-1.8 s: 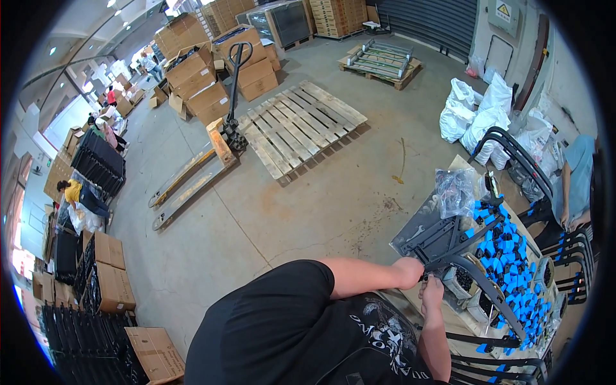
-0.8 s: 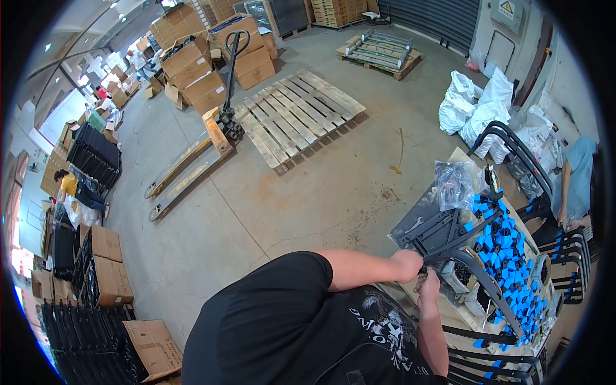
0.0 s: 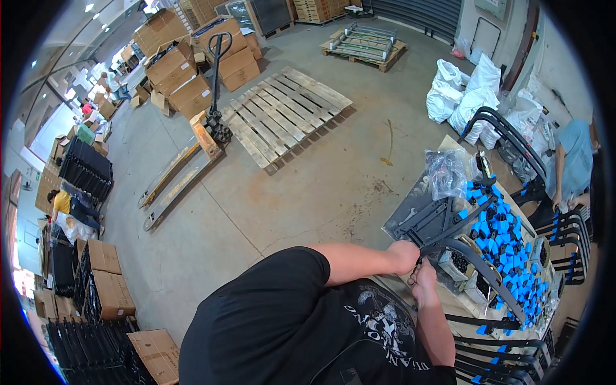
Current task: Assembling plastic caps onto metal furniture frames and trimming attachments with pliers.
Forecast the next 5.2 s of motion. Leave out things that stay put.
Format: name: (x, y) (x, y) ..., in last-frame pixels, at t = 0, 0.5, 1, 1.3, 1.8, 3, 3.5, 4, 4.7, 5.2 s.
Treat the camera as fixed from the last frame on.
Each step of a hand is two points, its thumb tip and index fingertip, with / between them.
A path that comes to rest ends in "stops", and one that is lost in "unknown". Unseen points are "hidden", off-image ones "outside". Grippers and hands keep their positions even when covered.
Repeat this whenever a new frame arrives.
yellow and black T-handle hex key: hidden (491, 271) (491, 271) (491, 271) (491, 271) (406, 276) (387, 239) (391, 239) (395, 239) (386, 240)
silver ratchet wrench: (414, 274) (415, 306) (440, 321) hidden hidden hidden (415, 313) (414, 323) (416, 310) (404, 274)
left hand: (408, 263)/(406, 263) (408, 256)/(397, 256) (371, 264)/(378, 263) (369, 275)/(372, 271) (351, 293)/(348, 287) (415, 292)/(414, 291) (396, 243)/(396, 238) (404, 242)/(401, 238) (405, 244)/(405, 239) (406, 242)/(405, 242)
right hand: (425, 257)/(420, 265) (425, 296)/(418, 302) (441, 318)/(439, 320) (483, 285)/(487, 283) (481, 288)/(482, 287) (413, 306)/(425, 293) (409, 318)/(413, 315) (406, 325)/(407, 326) (407, 313)/(407, 312) (409, 276)/(416, 272)

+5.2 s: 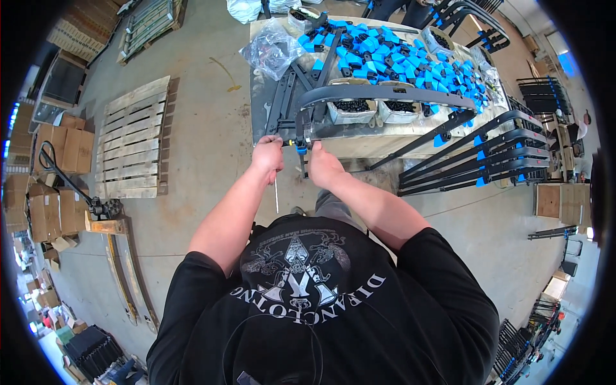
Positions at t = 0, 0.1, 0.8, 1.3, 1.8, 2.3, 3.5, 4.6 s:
silver ratchet wrench: (310, 164) (309, 165) (307, 182) (307, 163) (312, 175) (306, 181) (312, 161) (309, 168)
right hand: (315, 162)/(319, 152) (315, 163)/(318, 155) (304, 160)/(307, 162) (305, 160)/(310, 161) (303, 163)/(303, 167) (302, 159)/(304, 164) (305, 163)/(313, 165) (302, 183)/(310, 171)

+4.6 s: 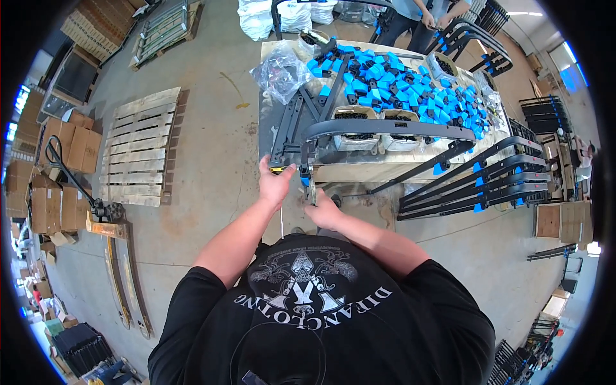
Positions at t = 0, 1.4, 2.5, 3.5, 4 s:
yellow and black T-handle hex key: (280, 170) (344, 175) (450, 163) (442, 166) (443, 165)
silver ratchet wrench: (312, 193) (382, 186) (424, 185) (437, 193) (429, 195)
left hand: (288, 166)/(276, 162) (343, 189)/(341, 185) (436, 174)/(426, 165) (442, 178)/(439, 181) (434, 186)/(430, 187)
right hand: (305, 207)/(313, 195) (384, 195)/(382, 187) (453, 161)/(447, 161) (448, 157)/(441, 167) (446, 158)/(440, 167)

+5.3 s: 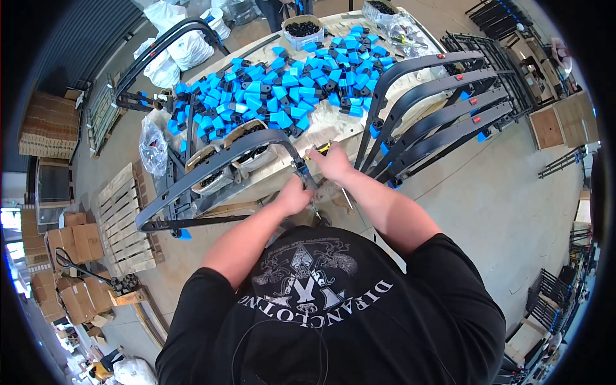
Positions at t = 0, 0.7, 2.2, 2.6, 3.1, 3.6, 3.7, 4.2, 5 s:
yellow and black T-handle hex key: (323, 150) (324, 150) hidden hidden (202, 163) stops
silver ratchet wrench: (311, 200) (312, 200) (286, 199) (236, 180) hidden hidden hidden hidden hidden
left hand: (312, 188)/(310, 188) (313, 184)/(305, 182) (216, 208)/(207, 201) (212, 252)/(212, 247) (209, 246)/(210, 241) (197, 223)/(199, 228) (195, 220)/(193, 224) (194, 237)/(193, 244) (202, 240)/(187, 227)
right hand: (310, 151)/(328, 150) (310, 153)/(321, 152) (282, 210)/(281, 204) (230, 183)/(232, 176) (230, 177)/(237, 173) (308, 173)/(324, 169) (306, 164)/(322, 160) (309, 178)/(325, 178) (310, 179)/(319, 158)

